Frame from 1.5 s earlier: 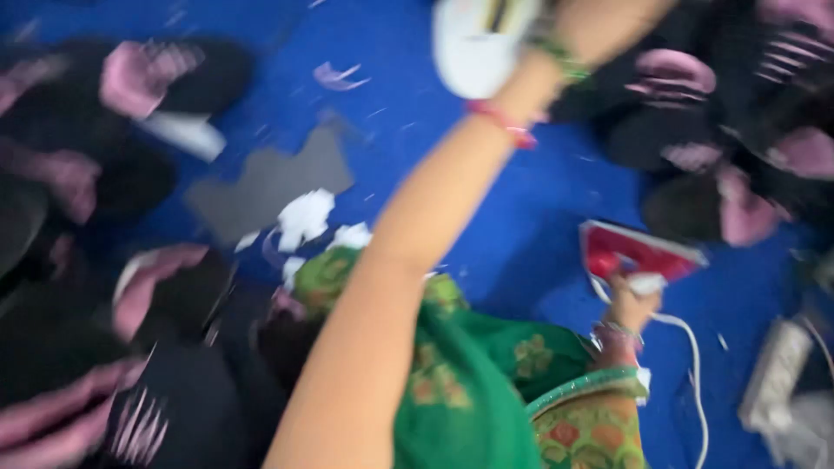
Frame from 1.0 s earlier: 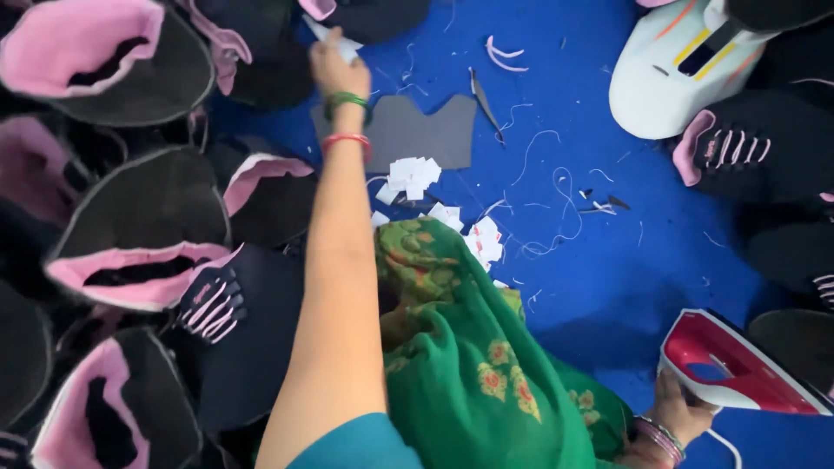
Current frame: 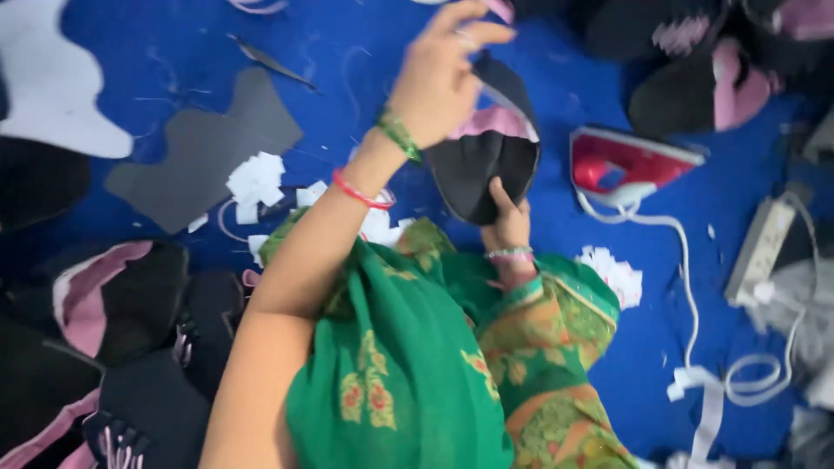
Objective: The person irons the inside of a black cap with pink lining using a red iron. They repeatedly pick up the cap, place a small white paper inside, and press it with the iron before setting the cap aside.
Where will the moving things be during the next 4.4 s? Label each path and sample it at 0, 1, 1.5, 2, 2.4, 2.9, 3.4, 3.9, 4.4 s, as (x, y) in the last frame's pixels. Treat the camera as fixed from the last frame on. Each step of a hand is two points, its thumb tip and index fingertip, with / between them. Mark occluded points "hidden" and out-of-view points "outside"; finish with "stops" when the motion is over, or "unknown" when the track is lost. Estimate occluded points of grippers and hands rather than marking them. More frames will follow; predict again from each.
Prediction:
black cap with pink lining: (485, 143) (477, 128) (470, 133) (487, 124) (484, 112) (487, 114) (488, 111) (490, 113) (490, 105)
small white paper label: hidden hidden hidden (456, 142) (479, 104) (485, 107) (488, 107) (491, 107) (484, 94)
left hand: (473, 86)/(495, 47) (344, 114)/(354, 105) (313, 176)/(309, 167) (446, 134)/(450, 129) (474, 106)/(471, 100) (478, 119)/(475, 112) (463, 146)/(478, 120) (462, 148)/(478, 113) (469, 136)/(483, 106)
right hand: (493, 180)/(498, 161) (457, 176)/(478, 112) (447, 182)/(480, 117) (452, 179)/(482, 122) (456, 175)/(491, 115) (461, 177)/(489, 117) (463, 172)/(491, 114) (467, 170)/(490, 109) (478, 160)/(502, 112)

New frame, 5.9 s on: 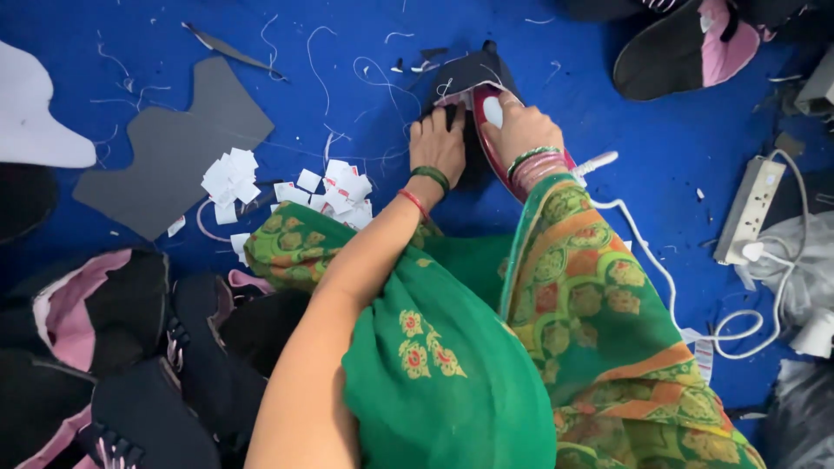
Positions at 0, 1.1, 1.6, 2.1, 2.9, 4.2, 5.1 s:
red iron: (511, 141) (501, 137) (500, 136) (508, 132) (492, 127) (605, 136) (621, 129)
black cap with pink lining: (467, 111) (467, 104) (465, 101) (462, 107) (460, 106) outside hidden
left hand: (457, 137)/(461, 105) (433, 134)/(440, 86) (432, 138)/(439, 92) (429, 134)/(438, 89) (427, 134)/(442, 88) outside (75, 158)/(65, 137)
right hand: (485, 130)/(506, 99) (471, 113)/(489, 85) (476, 123)/(496, 94) (483, 112)/(505, 85) (469, 103)/(487, 75) (583, 150)/(601, 140) (537, 202)/(541, 183)

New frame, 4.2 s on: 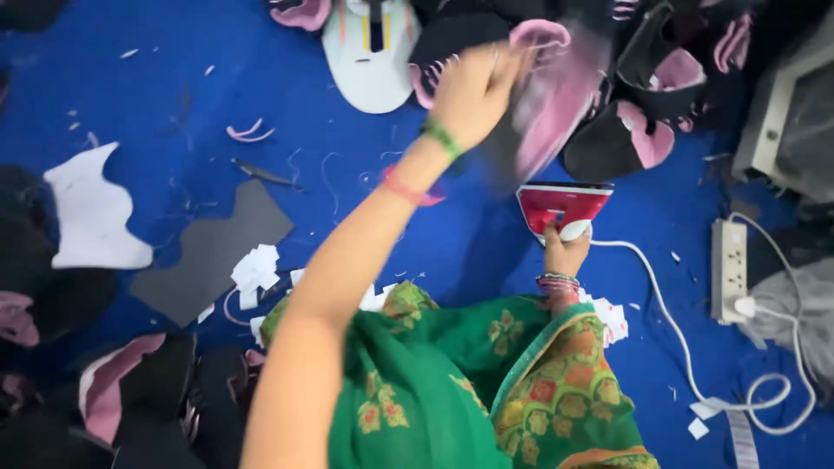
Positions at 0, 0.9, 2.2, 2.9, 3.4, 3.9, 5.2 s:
black cap with pink lining: hidden (161, 258) (445, 219) (446, 226) (438, 224) (439, 224) (443, 209)
small white paper label: hidden hidden hidden (596, 313) (532, 265) (451, 213) (446, 192)
left hand: (513, 87)/(505, 91) (100, 250)/(96, 234) (457, 254)/(463, 216) (459, 264)/(467, 222) (453, 262)/(457, 224) (450, 259)/(449, 228) (447, 233)/(439, 195)
right hand: (551, 224)/(567, 214) (510, 273)/(513, 256) (625, 320)/(629, 318) (597, 316)/(603, 316) (546, 268)/(548, 264) (465, 209)/(463, 206) (457, 226)/(450, 196)

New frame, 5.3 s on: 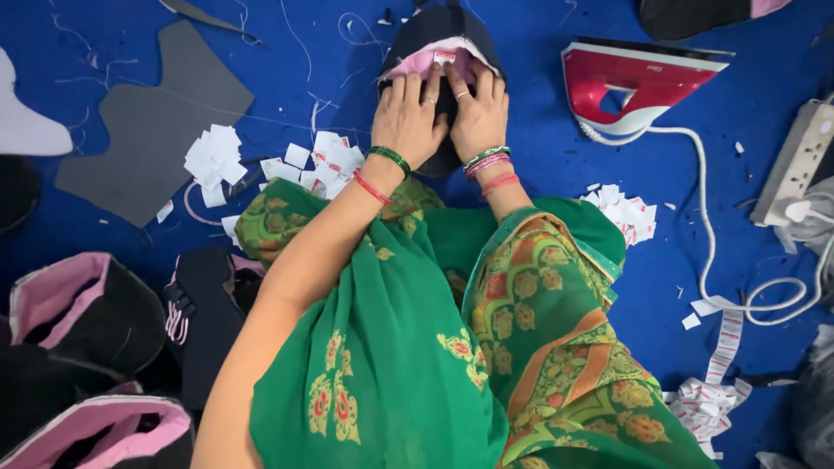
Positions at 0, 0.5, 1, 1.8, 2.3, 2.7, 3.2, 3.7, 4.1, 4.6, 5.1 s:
red iron: (633, 86) (633, 86) (614, 69) (482, 110) (476, 105) (468, 97) (455, 103) (455, 112) (453, 118) (562, 156) (668, 68)
black cap with pink lining: (440, 85) (436, 83) (433, 77) (438, 79) (434, 72) (434, 66) (429, 68) (432, 75) (432, 68) (425, 75) (454, 105)
left hand: (443, 118)/(434, 63) (441, 118)/(432, 62) (441, 113)/(429, 58) (440, 110)/(422, 57) (438, 110)/(425, 59) (410, 97)/(405, 49) (410, 100)/(398, 52) (404, 99)/(406, 65) (398, 94)/(400, 46) (388, 77)/(416, 37) (438, 55)/(448, 47)
right hand: (456, 110)/(449, 64) (532, 125)/(543, 116) (598, 93)/(632, 79) (457, 86)/(480, 41) (456, 73)/(477, 30) (446, 67)/(464, 28) (436, 71)/(454, 34) (442, 74)/(465, 43) (441, 91)/(453, 51) (551, 129)/(571, 85) (639, 82)/(671, 72)

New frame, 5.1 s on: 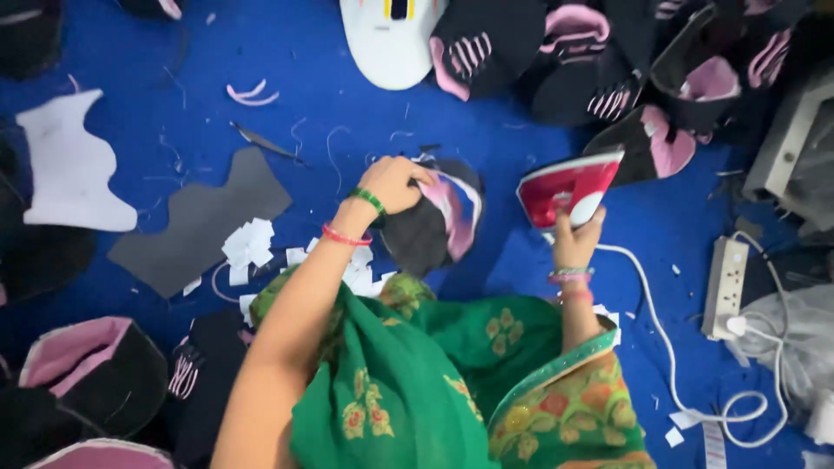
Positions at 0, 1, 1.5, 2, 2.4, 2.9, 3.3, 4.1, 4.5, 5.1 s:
red iron: (568, 190) (553, 234) stops
black cap with pink lining: hidden (68, 323) (416, 210) (432, 229) (438, 227) (440, 228) (437, 226) (435, 224) (436, 229) (440, 229)
small white paper label: hidden hidden hidden hidden hidden (409, 233) (419, 240) (436, 212) stops
left hand: (419, 181)/(426, 176) (114, 276)/(107, 270) (413, 222)/(428, 210) (321, 227)/(332, 218) (316, 267)/(301, 257) (393, 233)/(396, 231) (409, 232)/(412, 227) (429, 216)/(428, 206) (420, 244)/(430, 217) (420, 238)/(431, 217)
right hand: (560, 206)/(580, 200) (512, 262)/(512, 255) (448, 234)/(457, 218) (450, 257)/(463, 233) (458, 256)/(470, 230) (457, 254)/(460, 241) (421, 270)/(427, 235) (423, 271)/(436, 219) (424, 271)/(437, 218) (532, 263)/(560, 265)

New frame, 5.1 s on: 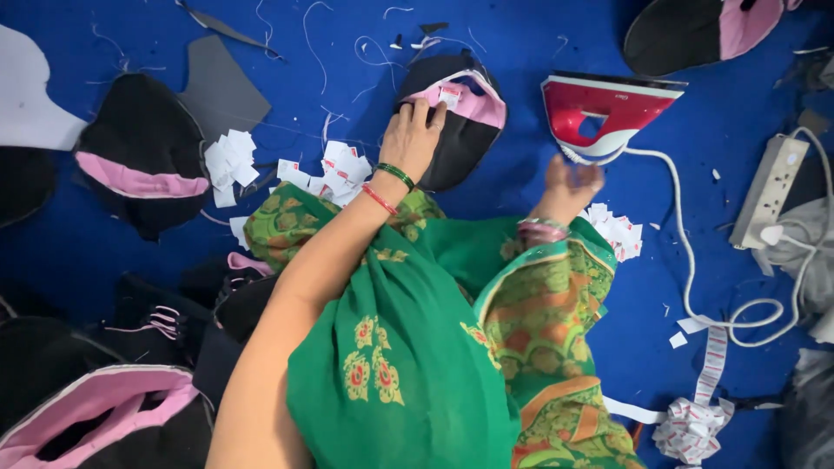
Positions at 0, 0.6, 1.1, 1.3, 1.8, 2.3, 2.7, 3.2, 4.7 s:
red iron: (603, 115) (503, 141) (472, 136) (492, 139) (467, 121) (456, 110) (474, 117) (468, 109) (579, 40)
black cap with pink lining: (452, 117) (447, 116) (449, 109) (450, 111) (446, 106) (445, 93) (449, 88) (446, 91) (453, 88)
left hand: (428, 129)/(441, 103) (431, 128)/(445, 102) (432, 128)/(437, 100) (430, 128)/(436, 97) (418, 130)/(420, 104) (407, 117)/(412, 77) (408, 114)/(410, 74) (410, 114)/(413, 75) (443, 105)/(445, 81)
right hand: (558, 158)/(590, 160) (504, 133)/(525, 88) (463, 116)/(484, 84) (478, 125)/(499, 93) (462, 111)/(476, 75) (449, 89)/(466, 59) (467, 100)/(488, 67) (462, 82)/(487, 53) (590, 63)/(617, 53)

